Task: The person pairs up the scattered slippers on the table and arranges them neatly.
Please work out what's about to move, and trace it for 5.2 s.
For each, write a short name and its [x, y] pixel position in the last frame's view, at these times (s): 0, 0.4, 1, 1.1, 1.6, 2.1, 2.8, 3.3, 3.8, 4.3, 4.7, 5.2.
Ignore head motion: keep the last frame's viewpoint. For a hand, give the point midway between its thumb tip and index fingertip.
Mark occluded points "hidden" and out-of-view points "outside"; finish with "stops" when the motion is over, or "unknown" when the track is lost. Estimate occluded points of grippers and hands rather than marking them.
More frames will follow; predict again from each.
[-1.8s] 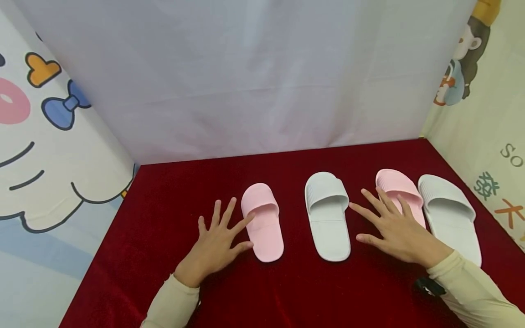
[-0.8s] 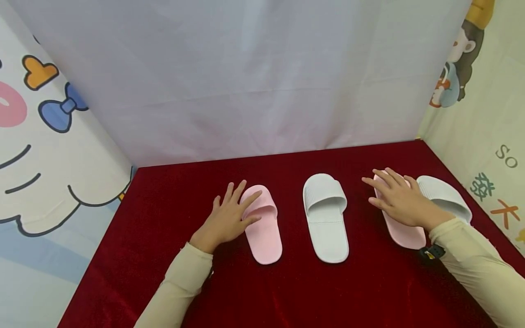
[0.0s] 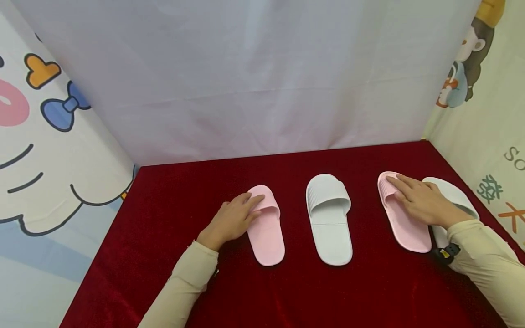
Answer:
pink slipper: [265, 225] [265, 225] [263, 229] [262, 229] [260, 232] [259, 235] [258, 237] [257, 238] [258, 240] stops
pink slipper: [404, 211] [402, 213] [398, 220] [397, 221] [396, 226] [395, 233] [395, 236] [391, 239] [387, 243] [383, 244] [376, 248] [364, 248]
left hand: [259, 202] [259, 202] [257, 206] [257, 206] [255, 208] [254, 210] [253, 212] [253, 213] [255, 214] [257, 215] stops
right hand: [379, 183] [379, 186] [375, 193] [374, 194] [371, 199] [371, 205] [371, 208] [370, 210] [366, 211] [363, 211] [356, 214] [346, 214]

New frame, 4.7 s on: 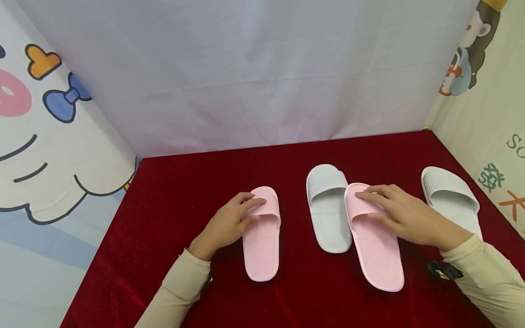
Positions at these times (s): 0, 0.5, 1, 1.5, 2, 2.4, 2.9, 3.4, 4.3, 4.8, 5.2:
pink slipper: [262, 233] [261, 232] [261, 229] [261, 230] [261, 229] [261, 229] [259, 228] [253, 227] [251, 231] [249, 228] [245, 225]
pink slipper: [374, 236] [362, 236] [351, 230] [342, 226] [333, 226] [325, 225] [312, 224] [301, 226] [293, 231] [290, 228] [288, 224]
left hand: [258, 207] [259, 206] [259, 204] [258, 204] [259, 203] [259, 203] [258, 201] [253, 201] [251, 204] [248, 203] [246, 200]
right hand: [356, 204] [345, 204] [334, 199] [325, 196] [315, 197] [308, 197] [295, 197] [283, 201] [276, 205] [272, 203] [268, 200]

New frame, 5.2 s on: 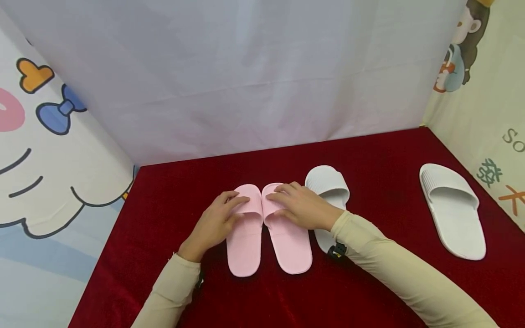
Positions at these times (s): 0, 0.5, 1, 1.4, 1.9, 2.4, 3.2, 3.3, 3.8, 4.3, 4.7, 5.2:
pink slipper: [244, 230] [242, 224] [241, 219] [242, 214] [240, 209] stops
pink slipper: [287, 228] [284, 221] [282, 216] [281, 209] [277, 205] [274, 203] stops
left hand: [244, 205] [241, 200] [240, 195] [240, 191] [239, 188] [236, 187] [236, 188] [235, 188] [235, 188] [236, 188] [249, 194] [279, 199]
right hand: [266, 204] [262, 199] [261, 194] [260, 189] [257, 186] [255, 184] [255, 185] [255, 184] [256, 184] [269, 187] [279, 188] [300, 187]

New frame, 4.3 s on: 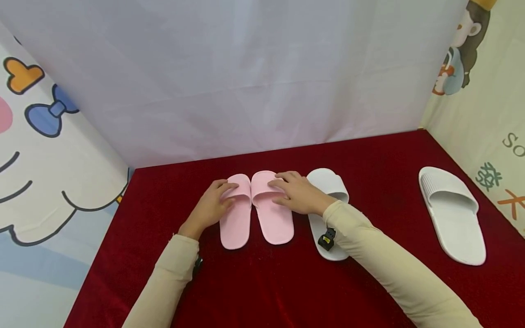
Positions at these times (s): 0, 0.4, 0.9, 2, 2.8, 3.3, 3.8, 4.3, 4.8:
white slipper: [329, 213] [329, 213] [329, 213] [329, 213] [329, 214] [329, 217] [325, 224] [321, 233] [319, 240]
white slipper: [452, 215] [452, 215] [452, 215] [452, 215] [451, 215] [451, 217] [446, 222] [439, 227] [427, 233]
left hand: [234, 192] [247, 197] [278, 202] [310, 196] [319, 191] [317, 192] [314, 198] [313, 206] [311, 211]
right hand: [268, 190] [278, 191] [299, 191] [387, 176] [423, 182] [423, 184] [419, 189] [412, 196] [400, 200]

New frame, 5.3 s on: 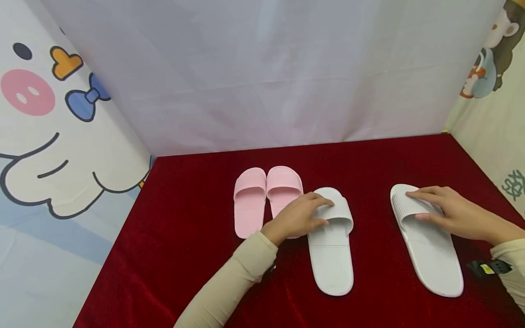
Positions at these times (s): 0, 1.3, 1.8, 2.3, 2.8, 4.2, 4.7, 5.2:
white slipper: [331, 241] [328, 241] [327, 241] [327, 241] [328, 242] [329, 232] [327, 226] [326, 222]
white slipper: [427, 240] [381, 238] [375, 239] [375, 240] [375, 241] [375, 231] [373, 225] [372, 221]
left hand: [324, 212] [321, 212] [320, 213] [321, 213] [320, 212] [322, 203] [320, 198] [321, 196]
right hand: [400, 205] [358, 204] [352, 205] [359, 208] [357, 208] [359, 199] [356, 194] [356, 192]

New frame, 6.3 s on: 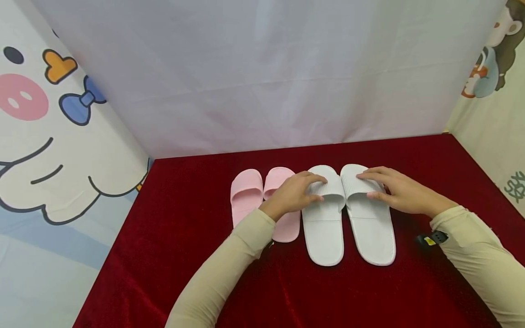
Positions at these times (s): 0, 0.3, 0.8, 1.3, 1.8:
white slipper: [368, 214] [368, 212] [367, 208] [367, 206] [367, 204]

